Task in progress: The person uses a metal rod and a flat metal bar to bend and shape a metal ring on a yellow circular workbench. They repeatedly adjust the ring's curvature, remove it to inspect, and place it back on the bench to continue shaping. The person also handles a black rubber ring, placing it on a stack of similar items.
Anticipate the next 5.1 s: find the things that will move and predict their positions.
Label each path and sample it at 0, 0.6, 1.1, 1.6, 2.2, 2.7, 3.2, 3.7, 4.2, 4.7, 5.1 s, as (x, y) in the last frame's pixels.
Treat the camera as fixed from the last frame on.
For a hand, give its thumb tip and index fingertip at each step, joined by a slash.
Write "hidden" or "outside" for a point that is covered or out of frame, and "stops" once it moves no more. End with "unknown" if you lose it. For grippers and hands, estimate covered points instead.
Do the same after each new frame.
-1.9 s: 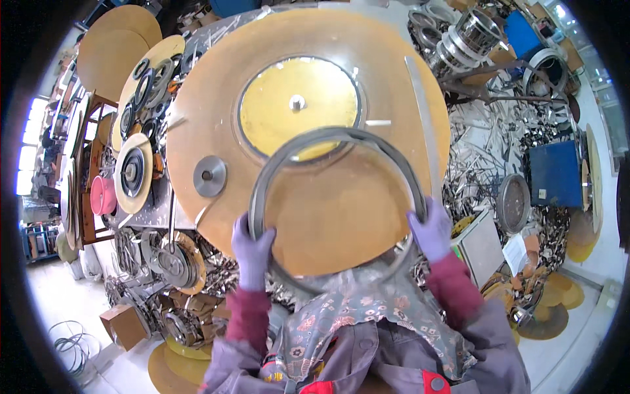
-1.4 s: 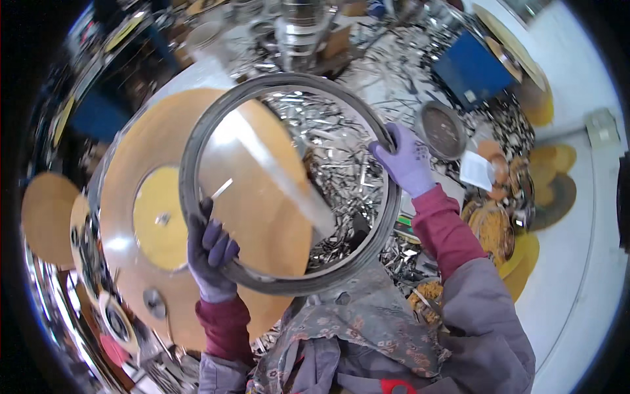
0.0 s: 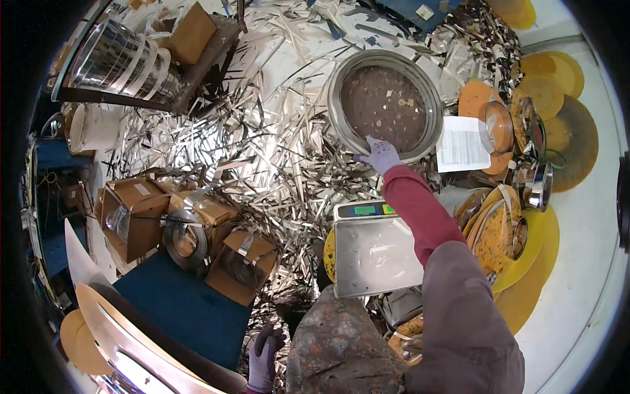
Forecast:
flat metal bar: hidden hidden (152, 349) outside outside (85, 358) (120, 385) (151, 393) outside (110, 333) (129, 378)
small gray metal strip coil: outside outside outside outside outside outside outside outside (154, 390) outside outside
left hand: (271, 338)/(272, 328) (266, 375)/(264, 360) outside outside outside outside outside outside outside outside outside
right hand: (357, 159)/(368, 140) (343, 167)/(357, 133) (215, 364)/(199, 347) outside outside (115, 361)/(114, 355) outside/(136, 392) (146, 384)/(146, 382) outside (106, 334)/(105, 331) (254, 380)/(264, 371)

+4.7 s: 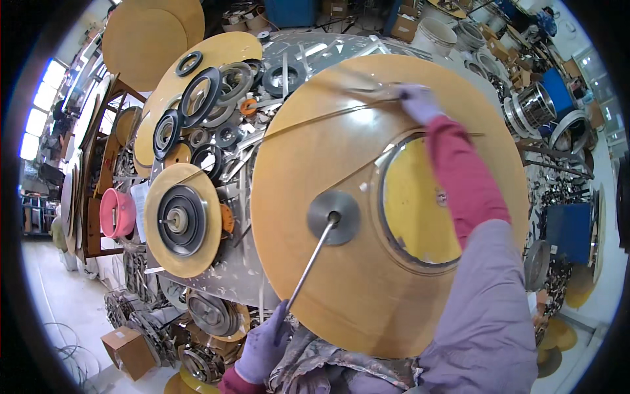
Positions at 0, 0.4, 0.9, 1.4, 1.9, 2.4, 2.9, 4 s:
flat metal bar: (369, 93) (489, 186) (572, 323) (571, 262) (542, 240) (467, 51) (569, 133) (482, 222)
hooked metal rod: (310, 264) (286, 274) (274, 227) (263, 233) (266, 224) (269, 247) (277, 265) (318, 255)
small gray metal strip coil: (334, 218) (312, 217) (308, 171) (296, 176) (298, 170) (295, 190) (309, 209) (354, 202)
left hand: (286, 329)/(284, 301) (264, 321)/(263, 298) (253, 267)/(256, 244) (244, 272)/(245, 251) (250, 271)/(250, 248) (259, 298)/(255, 295) (263, 308)/(259, 305) (283, 284)/(280, 279)
right hand: (404, 97)/(396, 92) (494, 304)/(493, 304) (536, 287)/(536, 278) (523, 246)/(523, 239) (448, 281)/(441, 272) (420, 109)/(412, 102) (512, 148)/(510, 143) (460, 281)/(472, 270)

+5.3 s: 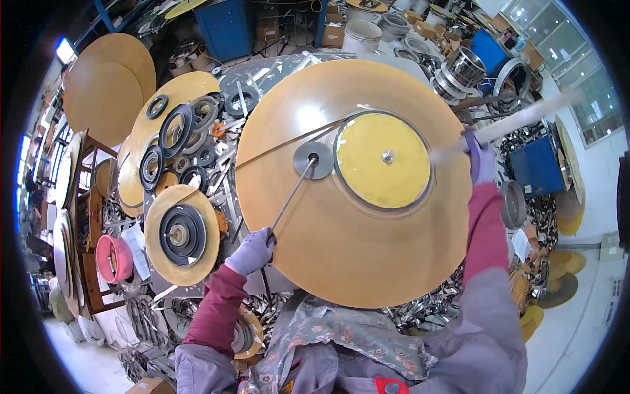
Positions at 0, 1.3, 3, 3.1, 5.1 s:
flat metal bar: (507, 126) (365, 145) (430, 122) (526, 176) (508, 182)
hooked metal rod: (291, 195) (299, 205) (291, 253) (311, 246) (293, 235)
small gray metal strip coil: (313, 161) (309, 173) (308, 216) (326, 211) (307, 200)
left hand: (273, 241)/(270, 240) (278, 254)/(275, 255) (265, 297)/(261, 294) (275, 293)/(272, 289) (270, 285)/(266, 283)
right hand: (468, 135)/(466, 131) (387, 189)/(390, 176) (452, 148)/(451, 155) (524, 187)/(529, 186) (522, 188)/(525, 183)

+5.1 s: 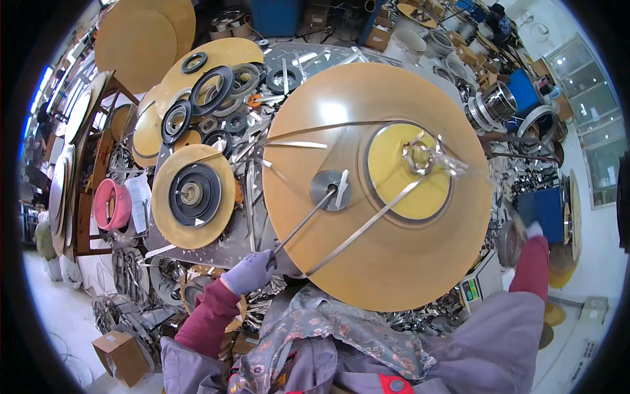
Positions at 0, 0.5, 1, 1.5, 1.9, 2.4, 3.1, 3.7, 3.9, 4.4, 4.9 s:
flat metal bar: (515, 219) (459, 192) (335, 148) (296, 293) (517, 228) (516, 213) (416, 86) (505, 116) (503, 107) (426, 102) (400, 149)
hooked metal rod: (304, 221) (302, 221) (297, 224) (286, 194) (283, 205) (294, 199) (175, 351) (233, 230) (243, 225) (242, 233) (276, 211)
small gray metal strip coil: (331, 190) (331, 189) (329, 191) (316, 165) (310, 175) (307, 180) stops
tangled thin metal strips: (421, 160) (421, 160) (421, 160) (421, 160) (421, 160) (341, 201) hidden hidden hidden hidden hidden
left hand: (274, 265)/(270, 262) (271, 261)/(267, 259) (266, 266)/(263, 261) (256, 237)/(253, 237) (254, 247)/(250, 249) (359, 191)/(340, 158) (210, 374)/(197, 368) (252, 285)/(244, 266) (255, 278)/(248, 258) (253, 293)/(245, 271) (269, 276)/(263, 250)
right hand: (527, 228)/(531, 224) (492, 205)/(491, 202) (379, 189)/(379, 175) (352, 313)/(339, 288) (458, 249)/(452, 243) (432, 225)/(423, 219) (385, 120)/(380, 120) (469, 116)/(469, 114) (471, 106)/(468, 104) (388, 111)/(381, 110) (319, 191)/(312, 184)

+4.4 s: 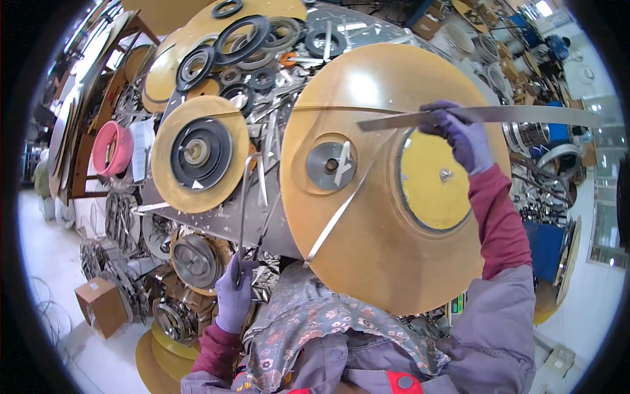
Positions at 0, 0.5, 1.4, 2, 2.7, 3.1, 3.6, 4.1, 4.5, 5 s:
flat metal bar: (482, 115) (448, 160) (521, 92) (527, 106) (471, 180) (474, 194) (465, 162) (426, 145) (430, 150) (432, 150)
hooked metal rod: (243, 205) (287, 189) (305, 200) (307, 197) (321, 174) (341, 181) (336, 178) (342, 183) (338, 186) (337, 189)
small gray metal strip coil: (331, 165) (331, 165) (331, 160) (337, 159) (360, 143) (379, 156) (376, 151) (377, 155) (375, 159) (373, 162)
left hand: (246, 274)/(240, 249) (267, 261)/(265, 231) (272, 256)/(274, 233) (275, 254)/(282, 231) (282, 224)/(294, 200) (300, 228)/(311, 206) (297, 223)/(306, 201) (304, 225)/(308, 211) (302, 226)/(306, 214) (302, 229)/(305, 219)
right hand: (440, 111)/(432, 106) (344, 180)/(338, 171) (470, 96)/(469, 96) (503, 96)/(500, 97) (460, 222)/(470, 214) (457, 237)/(467, 229) (449, 212)/(459, 200) (427, 188)/(432, 180) (430, 193)/(436, 184) (431, 192)/(437, 184)

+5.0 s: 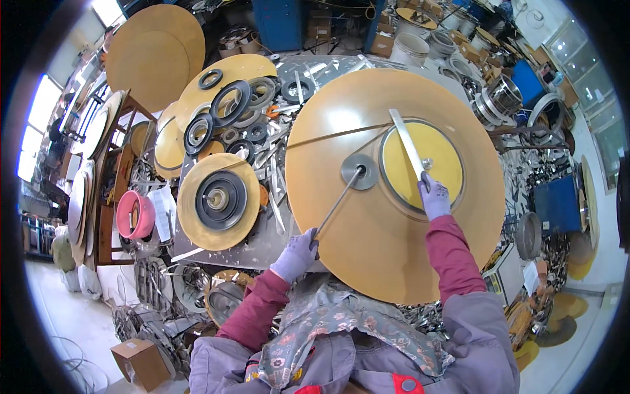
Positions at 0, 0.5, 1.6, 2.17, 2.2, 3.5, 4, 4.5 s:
hooked metal rod: (338, 202) (343, 208) (344, 215) stops
small gray metal strip coil: (359, 171) (363, 179) (365, 184) stops
left hand: (317, 242)/(318, 234) (319, 248)/(317, 241) (317, 254)/(313, 249) stops

